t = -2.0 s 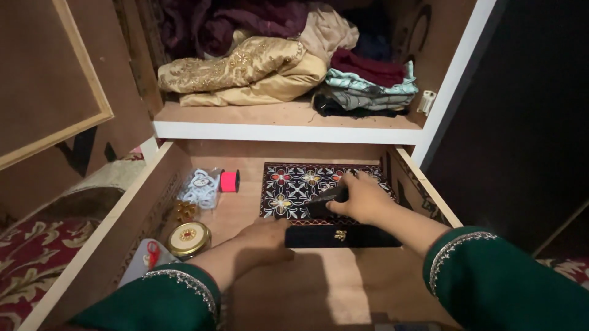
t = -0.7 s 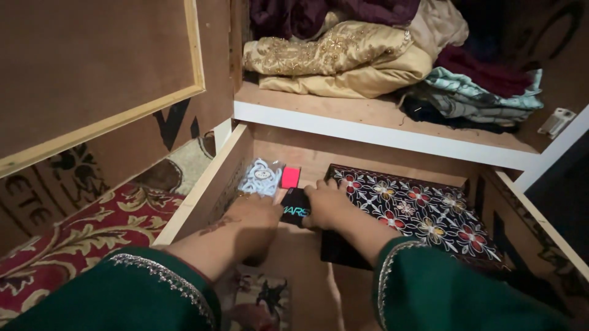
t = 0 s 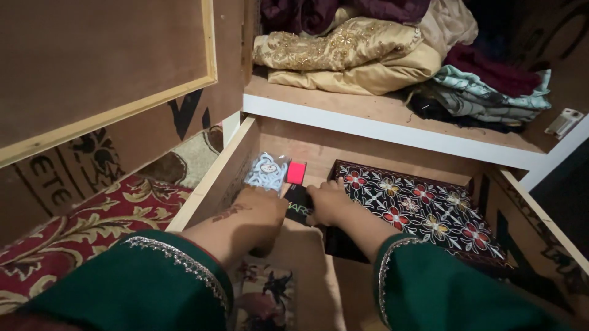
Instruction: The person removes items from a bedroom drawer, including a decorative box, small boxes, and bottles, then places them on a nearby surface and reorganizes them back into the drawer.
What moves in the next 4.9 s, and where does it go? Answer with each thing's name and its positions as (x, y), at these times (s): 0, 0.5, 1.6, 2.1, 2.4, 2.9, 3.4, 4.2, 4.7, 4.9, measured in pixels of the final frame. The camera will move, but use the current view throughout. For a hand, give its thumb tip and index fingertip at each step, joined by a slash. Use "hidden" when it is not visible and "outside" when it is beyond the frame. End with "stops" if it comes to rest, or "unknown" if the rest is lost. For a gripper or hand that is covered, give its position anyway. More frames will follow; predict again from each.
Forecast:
small black MARS box: (298, 204) (296, 200) (291, 191) stops
left hand: (282, 208)/(275, 213) (280, 221)/(277, 222) (424, 240)/(427, 224) outside outside outside outside outside outside outside
right hand: (310, 221)/(310, 192) (309, 217)/(305, 186) (541, 241)/(512, 214) outside outside outside outside outside outside outside

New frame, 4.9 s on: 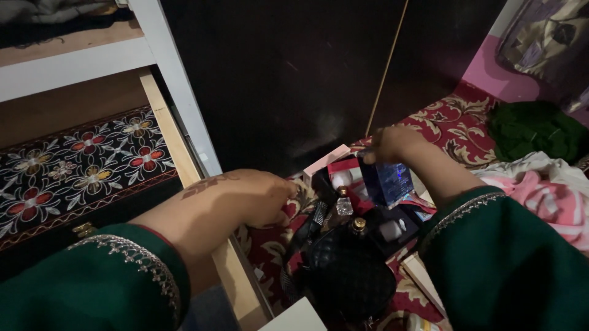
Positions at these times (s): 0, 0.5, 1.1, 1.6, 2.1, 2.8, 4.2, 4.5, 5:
shiny blue Still perfume box: (385, 178) (365, 154) (269, 81) outside (52, 308) (157, 315) outside outside outside
left hand: (290, 223)/(287, 201) (300, 187)/(287, 169) (242, 82)/(262, 104) outside/(72, 150) (121, 289)/(95, 233) outside/(186, 262) (142, 305)/(165, 293) outside/(178, 314) (130, 330)/(192, 304)
right hand: (362, 162)/(375, 148) (347, 129)/(358, 119) outside/(288, 35) (26, 70)/(52, 112) (82, 213)/(75, 197) (126, 213)/(126, 190) (141, 257)/(142, 255) (139, 260)/(140, 258) (139, 267)/(144, 266)

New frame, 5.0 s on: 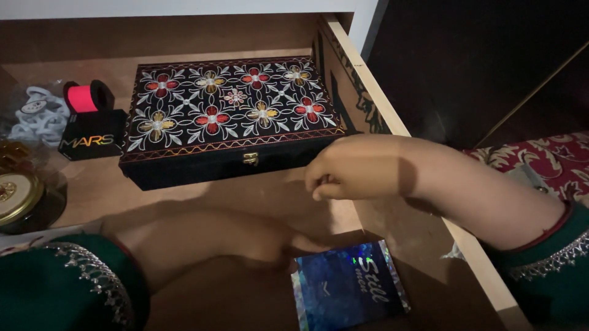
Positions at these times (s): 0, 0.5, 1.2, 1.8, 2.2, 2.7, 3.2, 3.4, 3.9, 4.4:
shiny blue Still perfume box: (349, 287) (349, 285) (353, 259) stops
left hand: (275, 249)/(322, 249) (285, 233)/(322, 229) (305, 205)/(298, 204) (343, 118)/(343, 110) (464, 151)/(457, 142) (454, 212)/(446, 187) (444, 230)/(442, 198) (447, 229)/(438, 198) (446, 228)/(443, 198) (451, 229)/(433, 204)
right hand: (322, 200)/(319, 200) (323, 194)/(316, 194) (323, 185)/(326, 183) (428, 106)/(415, 94) (506, 132)/(496, 126) (527, 175)/(517, 165) (509, 192)/(501, 181) (511, 196)/(503, 184) (509, 203)/(496, 194) (462, 207)/(452, 201)

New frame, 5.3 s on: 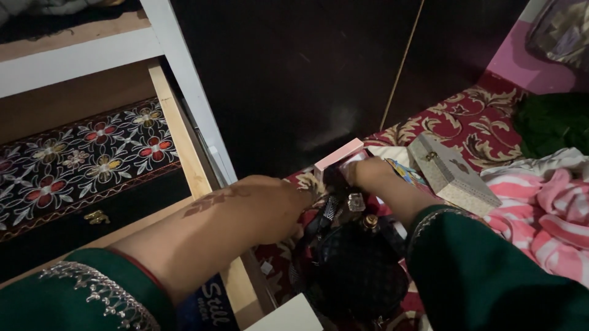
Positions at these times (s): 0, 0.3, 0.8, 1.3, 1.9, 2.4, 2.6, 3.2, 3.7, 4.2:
pink gift box half: (352, 163) (352, 163) (352, 163) (352, 163) (352, 163) (351, 163) (351, 163) (326, 159) (314, 184) (300, 187)
pink gift box half: (377, 190) (377, 190) (377, 190) (377, 190) (377, 190) (377, 190) (377, 190) (377, 190) (377, 190) (378, 205)
small white bottle with gold cap: (350, 173) (355, 177) (303, 188) hidden hidden (289, 227) stops
left hand: (303, 231)/(295, 204) (306, 232)/(292, 207) (304, 225)/(290, 206) (303, 226)/(290, 202) (295, 222)/(289, 203) (293, 225)/(282, 211) (293, 224)/(286, 211) (296, 193)/(290, 156) (300, 193)/(297, 124) (292, 203)/(293, 137)
right hand: (347, 171)/(358, 175) (351, 158)/(350, 159) (299, 186)/(296, 181) (296, 200)/(295, 194) (323, 173)/(325, 168) (334, 181)/(338, 183) (336, 181)/(339, 182) (326, 138)/(320, 138) (314, 156)/(306, 159) (371, 196)/(383, 197)

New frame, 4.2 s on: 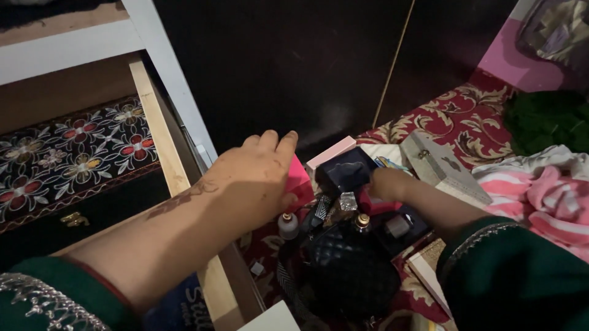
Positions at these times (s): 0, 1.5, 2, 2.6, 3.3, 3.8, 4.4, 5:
pink gift box half: (297, 182) (186, 115) outside outside outside outside outside hidden
pink gift box half: (377, 200) (309, 98) outside outside outside outside outside hidden
left hand: (290, 200)/(289, 133) (215, 134)/(188, 62) outside outside outside outside outside (249, 239)/(243, 199)
right hand: (370, 192)/(382, 193) (334, 108)/(338, 102) (122, 201)/(131, 203) (48, 313)/(51, 294) outside outside outside outside

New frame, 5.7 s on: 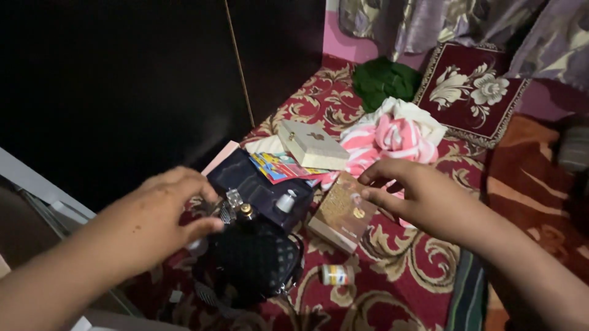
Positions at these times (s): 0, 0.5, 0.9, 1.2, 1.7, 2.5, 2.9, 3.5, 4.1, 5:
grey case with gold clasp: (313, 145) (313, 145) (313, 145) (313, 145) (313, 145) (313, 145) (313, 145) (313, 145) (316, 137) (377, 168)
colourful printed cards: (281, 167) (281, 167) (281, 167) (281, 167) (281, 167) (281, 167) (281, 167) (281, 167) (282, 164) (365, 214)
left hand: (219, 229)/(210, 207) (221, 218)/(212, 200) (227, 218)/(217, 201) (227, 215)/(218, 198) (221, 203)/(218, 197) (144, 185)/(142, 169) (103, 225)/(96, 210) (164, 208)/(165, 192) (205, 220)/(204, 208) (184, 212)/(181, 207)
right hand: (367, 196)/(366, 187) (381, 159)/(375, 162) (362, 167)/(358, 169) (337, 189)/(334, 186) (323, 207)/(319, 207) (330, 209)/(327, 212) (356, 180)/(350, 186) (318, 174)/(319, 171) (317, 145)/(313, 156) (408, 192)/(404, 191)

